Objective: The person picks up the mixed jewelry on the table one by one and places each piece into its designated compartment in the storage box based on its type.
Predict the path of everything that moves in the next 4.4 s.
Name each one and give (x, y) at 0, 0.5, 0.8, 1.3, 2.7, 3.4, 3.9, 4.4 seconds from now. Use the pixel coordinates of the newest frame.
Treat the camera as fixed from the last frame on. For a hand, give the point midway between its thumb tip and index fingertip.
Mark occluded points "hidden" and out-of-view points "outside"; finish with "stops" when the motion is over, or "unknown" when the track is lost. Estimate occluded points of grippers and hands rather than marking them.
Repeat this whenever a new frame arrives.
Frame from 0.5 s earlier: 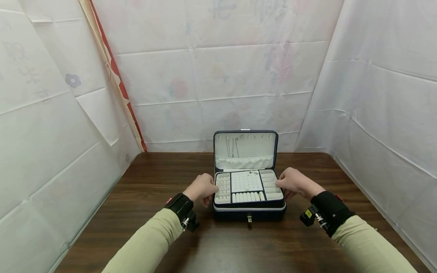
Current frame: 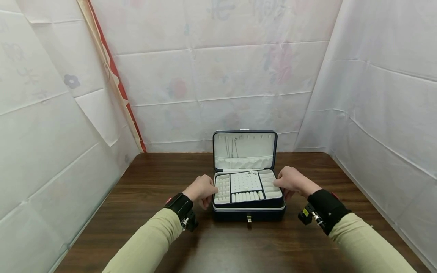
left hand: (207, 196) (207, 196) (207, 196) (207, 195) (207, 194) (209, 193) (209, 176) (206, 152)

